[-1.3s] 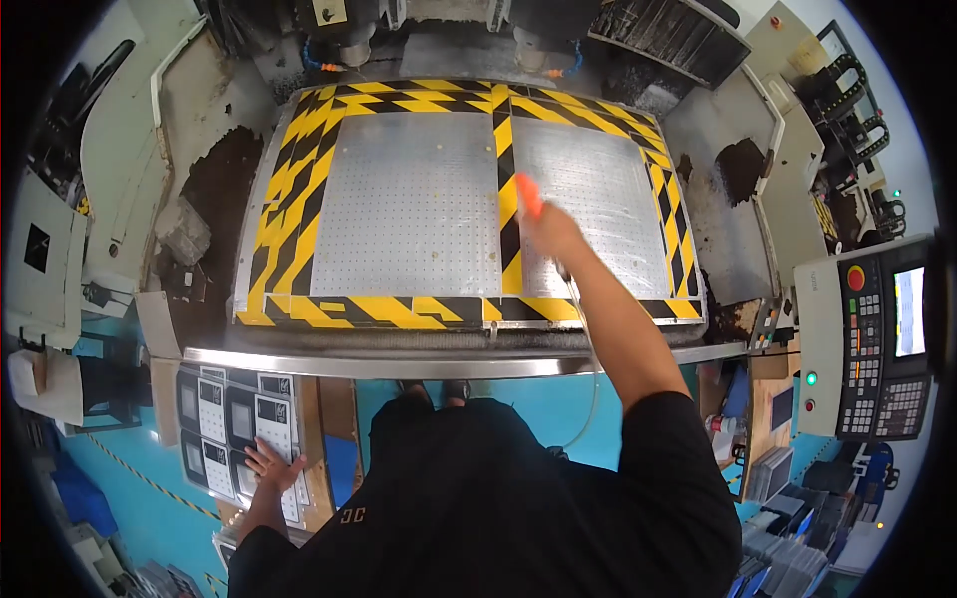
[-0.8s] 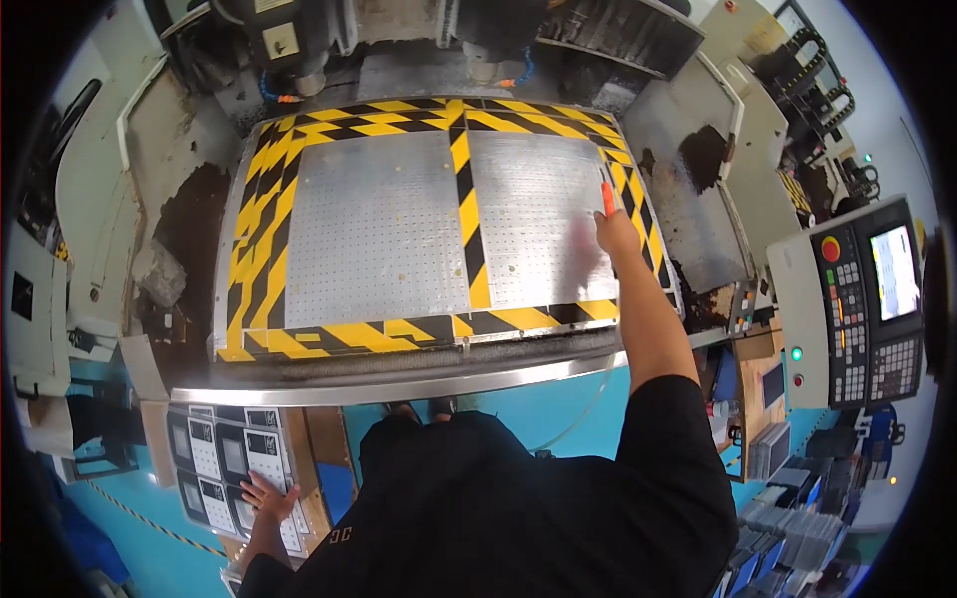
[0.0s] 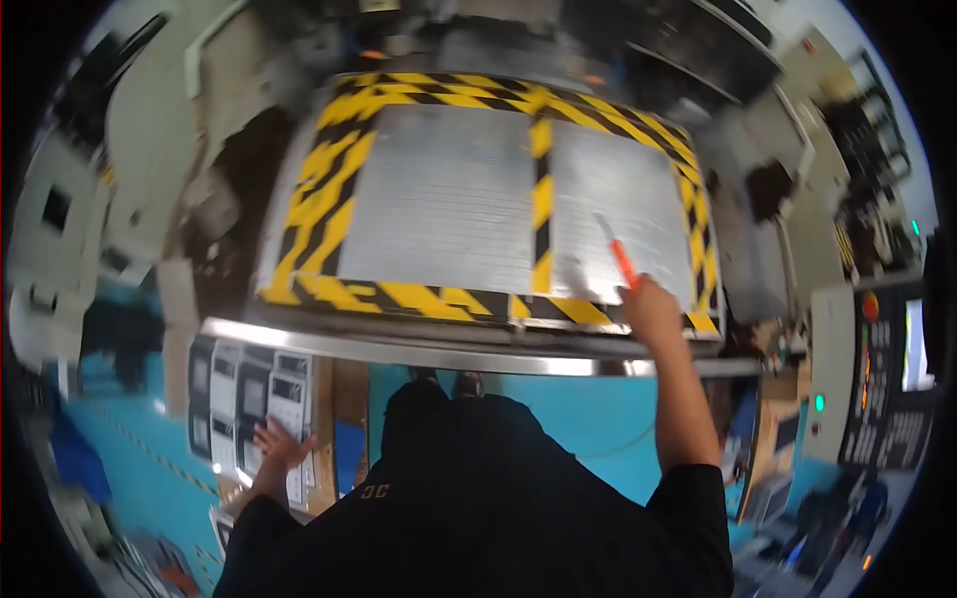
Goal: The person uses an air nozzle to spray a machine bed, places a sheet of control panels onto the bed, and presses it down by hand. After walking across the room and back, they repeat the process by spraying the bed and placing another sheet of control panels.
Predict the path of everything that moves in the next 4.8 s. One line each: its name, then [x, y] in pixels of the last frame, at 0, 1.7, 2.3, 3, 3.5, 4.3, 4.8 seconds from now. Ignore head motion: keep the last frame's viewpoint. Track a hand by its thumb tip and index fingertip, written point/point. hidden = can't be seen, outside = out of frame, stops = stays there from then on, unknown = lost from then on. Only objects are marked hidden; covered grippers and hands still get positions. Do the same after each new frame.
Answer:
orange air nozzle: [624, 263] [721, 366] stops
sheet of four keypad panels: [248, 411] [224, 445] [295, 364] [473, 250] [627, 209] [619, 205] [619, 205]
sheet of four keypad panels: hidden hidden hidden [459, 260] [392, 247] [446, 182] [459, 186]
left hand: [314, 441]/[266, 415] [224, 509]/[220, 493] [241, 436]/[243, 410] [341, 294]/[356, 284] [291, 281]/[305, 271] [349, 237]/[359, 199] unknown
right hand: [617, 296]/[633, 296] [590, 393]/[595, 400] [437, 363]/[436, 338] [590, 258]/[581, 256] [694, 222]/[687, 224] [529, 239]/[534, 230] [534, 242]/[538, 234]

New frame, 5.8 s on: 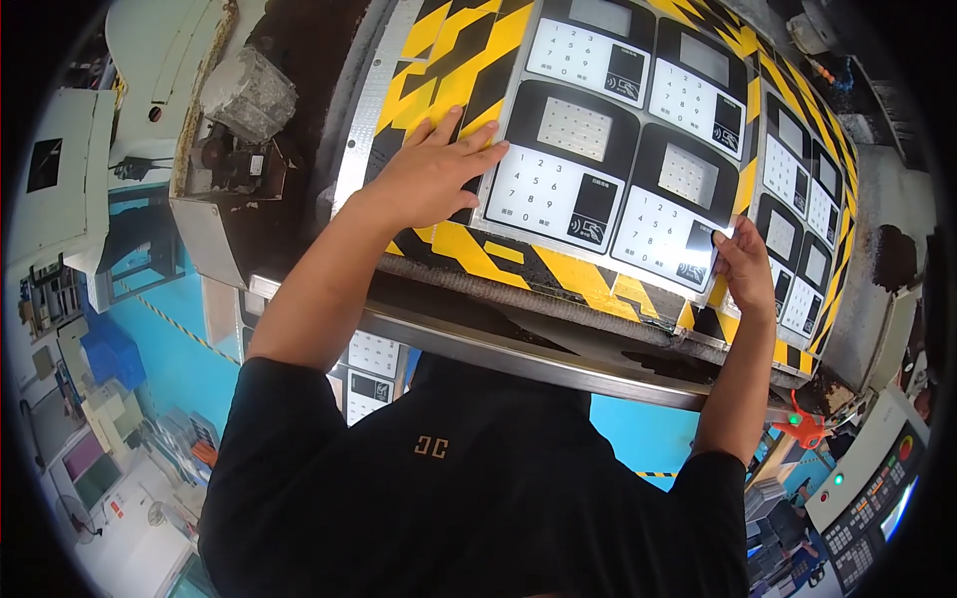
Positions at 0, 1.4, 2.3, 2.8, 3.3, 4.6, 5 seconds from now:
sheet of four keypad panels: [803, 223] [803, 223] [803, 223] [803, 223] [803, 223] [798, 224] [781, 210]
left hand: [468, 191]/[503, 145] [473, 213]/[509, 152] [461, 212]/[501, 151] [459, 214]/[498, 151] [536, 183]/[549, 151] [697, 277]/[727, 235] unknown
right hand: [717, 236]/[719, 225] [718, 236]/[721, 226] [683, 243]/[728, 204] [683, 241]/[732, 203] [854, 367]/[867, 349] [816, 296]/[816, 284] [816, 296]/[815, 285]

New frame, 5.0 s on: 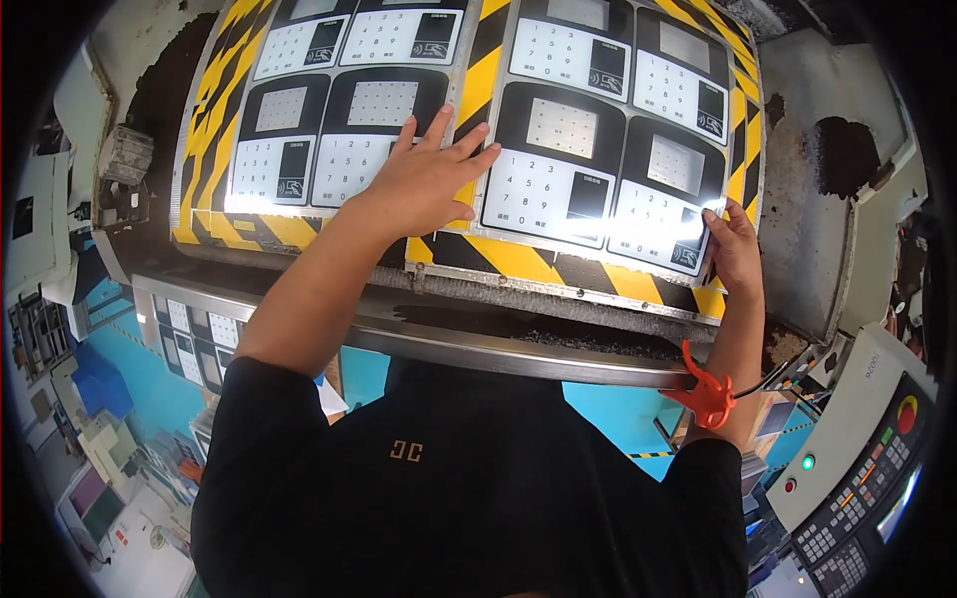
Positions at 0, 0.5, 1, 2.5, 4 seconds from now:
right hand: [710, 212]/[710, 198] [709, 211]/[709, 197] [706, 213]/[706, 202] [683, 235]/[716, 188] [762, 356]/[791, 369]

